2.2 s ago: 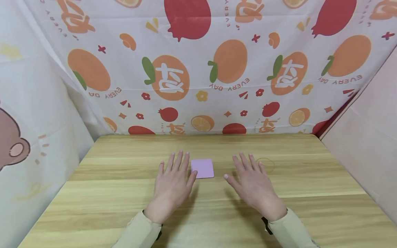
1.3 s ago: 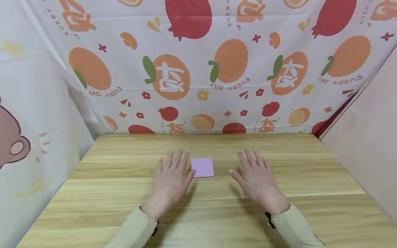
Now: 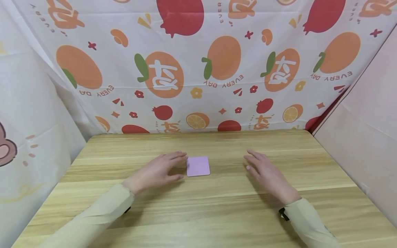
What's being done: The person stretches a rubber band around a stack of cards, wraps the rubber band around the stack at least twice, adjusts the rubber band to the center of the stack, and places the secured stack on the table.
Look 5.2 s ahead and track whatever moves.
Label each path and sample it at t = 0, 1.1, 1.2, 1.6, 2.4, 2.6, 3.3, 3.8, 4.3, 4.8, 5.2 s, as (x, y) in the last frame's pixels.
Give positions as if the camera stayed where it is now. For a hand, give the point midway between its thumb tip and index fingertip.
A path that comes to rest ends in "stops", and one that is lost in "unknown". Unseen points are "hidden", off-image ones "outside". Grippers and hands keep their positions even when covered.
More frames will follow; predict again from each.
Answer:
thin tan rubber band: (259, 158) (259, 158) (259, 158) (254, 155) (255, 154) (255, 154) (254, 154) (251, 154) (243, 154) (236, 152) (227, 150)
left hand: (174, 169) (182, 168) (182, 168) (183, 168) (184, 165) (184, 166) (184, 164) (184, 163) stops
right hand: (236, 162) (246, 155) (247, 154) (244, 156) (245, 157) (245, 156) (244, 155) (239, 153) (233, 153) (226, 151) (216, 150)

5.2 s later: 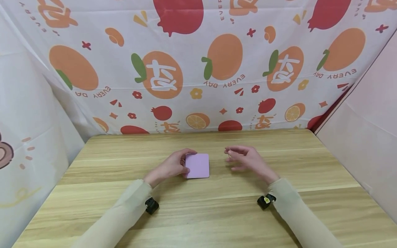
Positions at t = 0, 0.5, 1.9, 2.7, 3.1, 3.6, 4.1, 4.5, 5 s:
stack of pink cards: (197, 166) (200, 164) (204, 162) (205, 160) (202, 151) (196, 142) (185, 139) (186, 140) (191, 142)
thin tan rubber band: (230, 156) (222, 157) (212, 158) (214, 157) (210, 151) (205, 148) (198, 154) (200, 146) (205, 145)
left hand: (183, 163) (185, 161) (188, 159) (187, 165) (183, 158) (179, 148) (170, 145) (171, 147) (176, 148)
right hand: (217, 152) (209, 153) (200, 159) (202, 158) (198, 164) (194, 176) (188, 185) (192, 161) (197, 155)

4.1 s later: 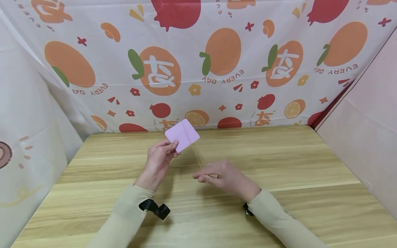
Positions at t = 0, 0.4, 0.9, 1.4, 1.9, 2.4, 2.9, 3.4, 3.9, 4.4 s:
stack of pink cards: (182, 136) (183, 136) (188, 139) (189, 140) (194, 141) (201, 150) (201, 153) (202, 154) (201, 156) (205, 159)
thin tan rubber band: (194, 150) (196, 143) (202, 142) (201, 143) (206, 147) (210, 155) (210, 160) (211, 161) (212, 160) (215, 162)
left hand: (167, 142) (168, 143) (174, 144) (173, 145) (177, 147) (182, 155) (181, 157) (181, 158) (181, 159) (186, 162)
right hand: (185, 181) (188, 158) (193, 152) (194, 154) (201, 151) (203, 150) (201, 150) (200, 152) stops

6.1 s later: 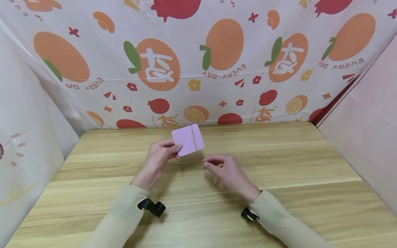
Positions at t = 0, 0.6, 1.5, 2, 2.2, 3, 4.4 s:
stack of pink cards: (188, 141) (195, 149) (204, 159) (206, 163) (206, 165) (209, 166) (201, 154)
thin tan rubber band: (194, 138) (202, 148) (210, 159) (212, 164) (212, 166) (214, 167) (205, 154)
left hand: (172, 146) (178, 155) (185, 164) (188, 167) (188, 169) (191, 169) (183, 159)
right hand: (192, 165) (201, 152) (205, 147) (204, 151) (205, 153) (204, 153) (199, 163)

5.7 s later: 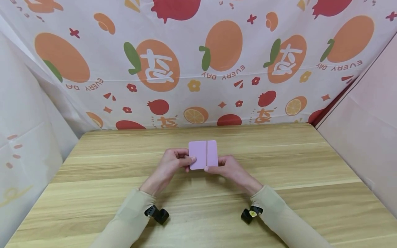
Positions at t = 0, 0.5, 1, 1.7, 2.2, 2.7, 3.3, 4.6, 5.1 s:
stack of pink cards: (203, 154) (203, 154) (203, 153) (203, 154) (206, 158) (209, 163) (210, 167) (206, 158) (203, 156)
thin tan rubber band: (207, 154) (206, 153) (206, 152) (206, 153) (210, 158) (213, 164) (214, 167) (210, 158) (206, 155)
left hand: (185, 159) (185, 159) (185, 158) (185, 160) (188, 163) (191, 167) (192, 171) (189, 162) (186, 161)
right hand: (196, 170) (195, 170) (194, 169) (196, 163) (202, 150) (205, 150) (203, 155) (203, 150) (198, 163)

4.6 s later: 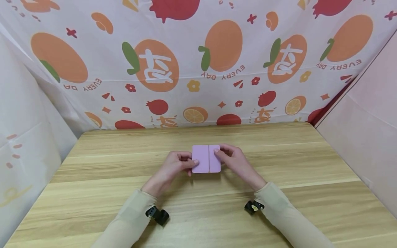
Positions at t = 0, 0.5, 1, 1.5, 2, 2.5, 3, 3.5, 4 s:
stack of pink cards: (206, 158) (203, 156) (203, 156) (205, 156) (205, 156) (206, 159) (209, 164) (211, 169) (212, 171)
thin tan rubber band: (209, 158) (205, 156) (205, 156) (206, 156) (206, 156) (207, 159) (210, 164) (211, 170) (212, 172)
left hand: (188, 163) (185, 161) (185, 161) (187, 161) (187, 161) (188, 164) (190, 168) (192, 173) (194, 175)
right hand: (203, 150) (197, 164) (197, 170) (196, 173) (195, 171) (199, 157) (203, 150) (202, 155) (201, 157)

